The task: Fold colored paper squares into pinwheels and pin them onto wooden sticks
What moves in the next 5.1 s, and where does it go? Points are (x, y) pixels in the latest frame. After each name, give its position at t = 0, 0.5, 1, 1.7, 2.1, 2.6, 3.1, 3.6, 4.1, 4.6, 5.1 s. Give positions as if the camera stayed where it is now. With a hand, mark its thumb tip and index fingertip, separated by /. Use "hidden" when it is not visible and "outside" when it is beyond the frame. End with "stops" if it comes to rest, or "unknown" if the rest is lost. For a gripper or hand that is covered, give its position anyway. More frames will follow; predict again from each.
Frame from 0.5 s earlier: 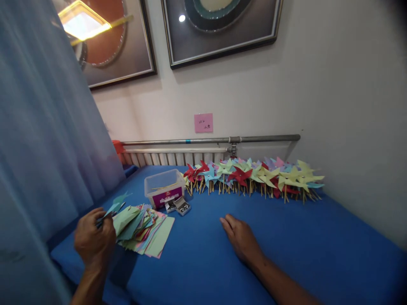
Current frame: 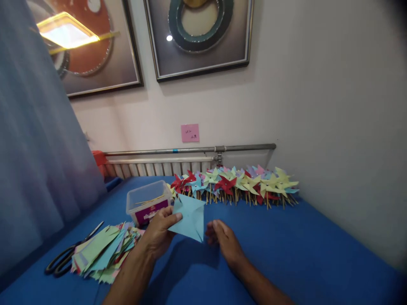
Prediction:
light blue paper square: (189, 218) (212, 220) (215, 224) (217, 224) (219, 225) (214, 229) stops
left hand: (184, 214)/(182, 213) (208, 215)/(203, 220) (205, 218)/(204, 220) (205, 224)/(214, 225) (209, 223)/(211, 220) (212, 222)/(206, 227) (209, 223)/(205, 226) (209, 224)/(206, 228) (209, 226)/(207, 229) (211, 226)/(207, 229) (213, 225)/(207, 229)
right hand: (213, 219)/(207, 229) (219, 211)/(209, 213) (216, 214)/(212, 218) (213, 219)/(212, 219) (214, 220)/(213, 219) (210, 223)/(210, 224) (217, 214)/(215, 220) (212, 220)/(215, 219) (212, 223)/(215, 223) stops

